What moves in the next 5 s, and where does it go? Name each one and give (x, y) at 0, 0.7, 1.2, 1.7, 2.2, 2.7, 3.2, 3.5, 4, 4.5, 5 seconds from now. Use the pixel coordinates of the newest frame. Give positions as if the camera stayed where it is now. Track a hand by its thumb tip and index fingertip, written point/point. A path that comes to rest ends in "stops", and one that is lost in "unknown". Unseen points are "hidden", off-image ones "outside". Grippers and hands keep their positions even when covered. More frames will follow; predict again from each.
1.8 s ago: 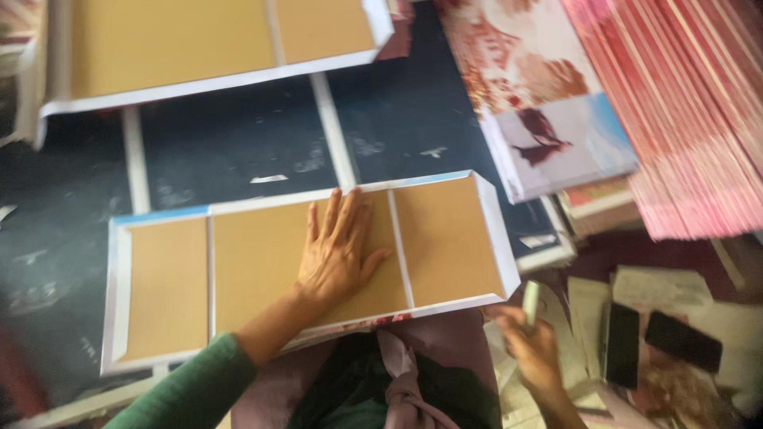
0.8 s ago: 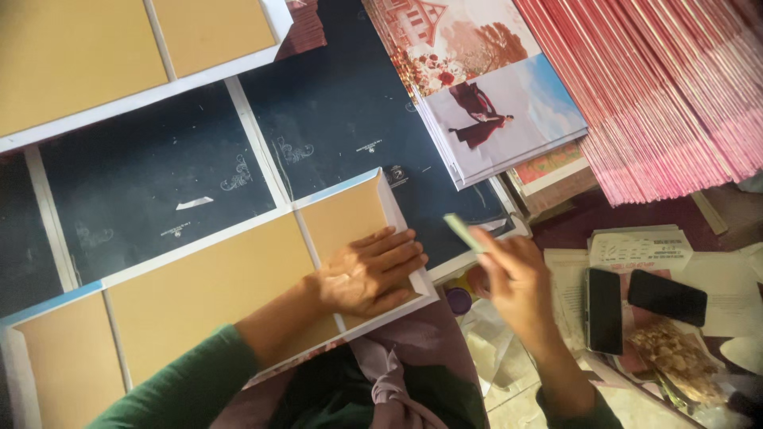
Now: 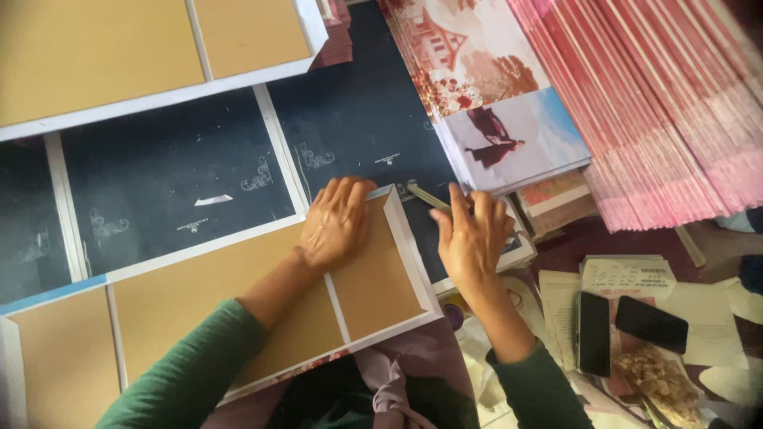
tri-fold cardboard cover with printed wrap: (221, 304) (218, 317) (218, 310) (204, 317) (206, 320) (212, 313) (206, 321) (207, 321) (210, 325) (206, 322) (204, 333)
pale green folding tool: (432, 200) (459, 224) (429, 213) (415, 212) (403, 194) (412, 196) (389, 216) (379, 216) (422, 327) (358, 198) (458, 301)
left hand: (364, 204)/(373, 189) (396, 230)/(432, 209) (421, 274)/(406, 232) (399, 295)/(398, 230) (404, 282)/(397, 230) (405, 296)/(392, 246) (406, 332)/(406, 274) (404, 326)/(395, 281) (397, 334)/(375, 289) (387, 322)/(360, 299) (375, 200)/(355, 196)
right hand: (433, 211)/(452, 188) (413, 234)/(416, 236) (430, 222)/(432, 198) (429, 237)/(423, 223) (412, 197)/(400, 185) (422, 204)/(414, 189) (406, 219)/(388, 208) (399, 218)/(379, 212) (448, 331)/(423, 323) (377, 197)/(360, 193) (471, 311)/(464, 285)

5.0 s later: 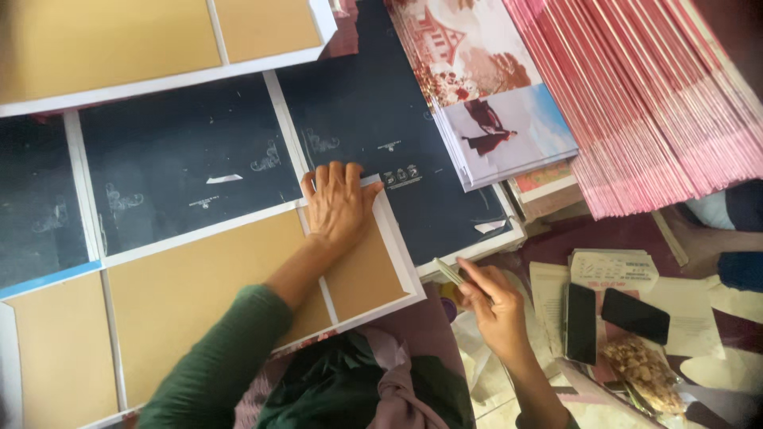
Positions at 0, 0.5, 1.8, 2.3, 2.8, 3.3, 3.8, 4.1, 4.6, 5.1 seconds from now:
pale green folding tool: (453, 275) (377, 204) (302, 260) (284, 250) (451, 200) (413, 206) (420, 201) (430, 254) (400, 247) (378, 299)
left hand: (377, 182)/(358, 178) (335, 160)/(340, 196) (304, 159)/(321, 198) (302, 161)/(321, 196) (340, 166)/(344, 189) (347, 165)/(347, 187) (345, 164)/(345, 187) (348, 168)/(346, 189) (338, 163)/(343, 187) (329, 159)/(318, 193)
right hand: (465, 284)/(459, 260) (393, 212)/(376, 197) (338, 259)/(305, 253) (328, 248)/(287, 245) (435, 204)/(422, 210) (395, 214)/(405, 214) (390, 209)/(400, 228) (395, 281)/(416, 279) (410, 251)/(388, 235) (396, 289)/(367, 287)

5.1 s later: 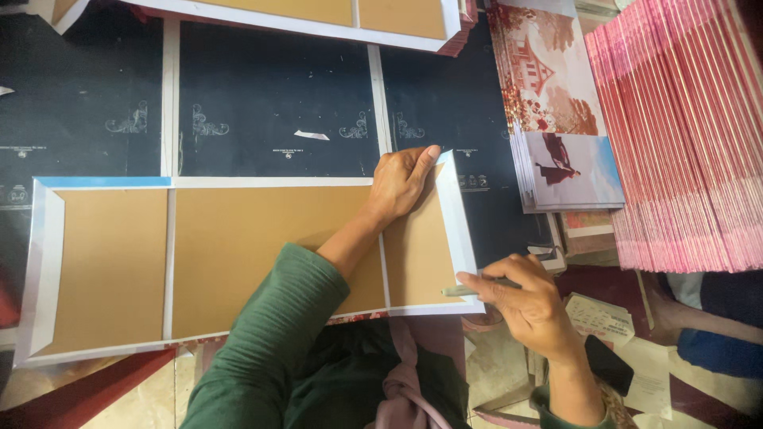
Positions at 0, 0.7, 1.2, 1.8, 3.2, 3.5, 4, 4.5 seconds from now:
tri-fold cardboard cover with printed wrap: (279, 256) (294, 247) (293, 251) (281, 257) (283, 257) (285, 259) (282, 259) (278, 257)
pale green folding tool: (467, 288) (502, 213) (501, 214) (518, 221) (519, 234) (516, 230) (493, 206) (466, 176)
left hand: (433, 147)/(406, 176) outside outside (455, 236)/(482, 199) (460, 252)/(477, 227) (460, 196)/(443, 149) (433, 161)/(431, 153) (419, 155)/(420, 178)
right hand: (485, 283)/(462, 275) (497, 205)/(472, 211) (494, 211)/(469, 213) (480, 227)/(471, 224) (493, 223)/(469, 227) (482, 228)/(462, 228) (460, 210)/(452, 220) (478, 191)/(463, 167)

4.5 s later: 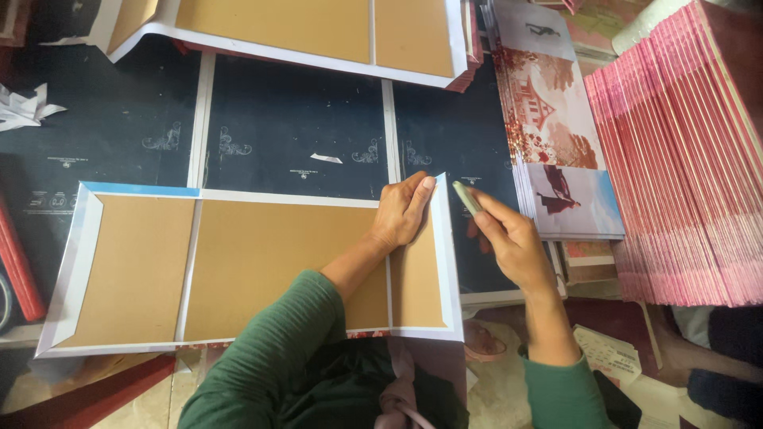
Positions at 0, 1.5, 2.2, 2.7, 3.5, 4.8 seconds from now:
tri-fold cardboard cover with printed wrap: (288, 267) (293, 263) (292, 266) (293, 265) (297, 267) (150, 226)
pale green folding tool: (469, 200) (420, 270) (418, 198) (450, 231) (441, 215) (433, 245)
left hand: (426, 179)/(426, 200) (413, 173)/(411, 210) (410, 175)/(423, 205) (432, 175)/(425, 209) (428, 174)/(406, 201) outside
right hand: (479, 214)/(466, 192) (458, 267)/(416, 267) (455, 207)/(423, 197) (491, 240)/(452, 234) (479, 227)/(442, 214) (398, 290)/(421, 215)

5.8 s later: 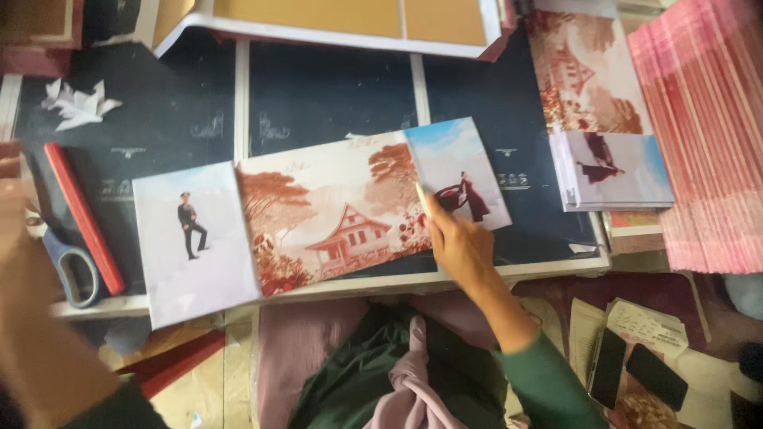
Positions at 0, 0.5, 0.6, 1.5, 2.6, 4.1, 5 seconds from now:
tri-fold cardboard cover with printed wrap: (334, 214) (336, 219) (334, 216) (366, 197) (379, 213) (585, 83) (585, 83)
pale green folding tool: (423, 200) (434, 238) (442, 263) (268, 161) (536, 155) (590, 225) (563, 188)
tri-fold cardboard cover with white flaps: (310, 12) (310, 12) (310, 12) (310, 12) (310, 12) (388, 13) (364, 218)
right hand: (430, 224)/(425, 196) (442, 256)/(432, 225) (450, 285)/(443, 255) (273, 189)/(276, 162) (511, 169)/(535, 175) (585, 211)/(547, 209) (551, 205)/(568, 180)

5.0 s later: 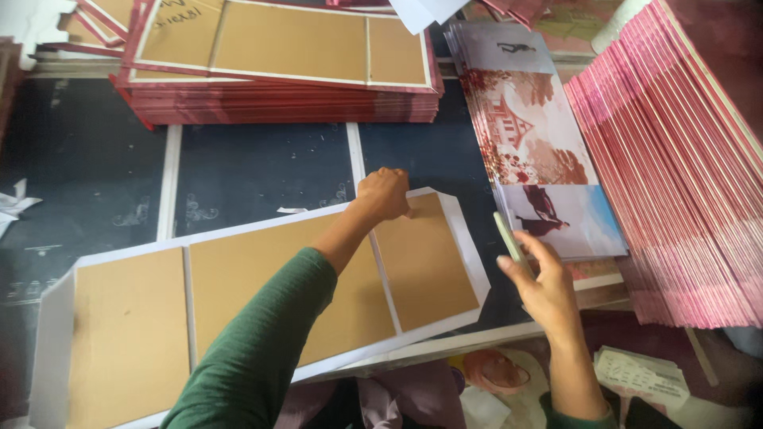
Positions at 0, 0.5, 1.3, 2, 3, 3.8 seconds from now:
pale green folding tool: (510, 242) (431, 192) (361, 218) (386, 200) (263, 239) (238, 252)
tri-fold cardboard cover with white flaps: (286, 298) (289, 304) (279, 306) (310, 278) (293, 318) (292, 326)
left hand: (408, 213)/(404, 188) (410, 231)/(410, 212) (369, 241)/(350, 218) (355, 233)/(333, 214) (267, 288)/(238, 252) (197, 334)/(170, 291)
right hand: (498, 260)/(515, 232) (439, 214)/(435, 190) (385, 240)/(373, 212) (392, 221)/(384, 200) (280, 257)/(270, 233) (255, 278)/(238, 253)

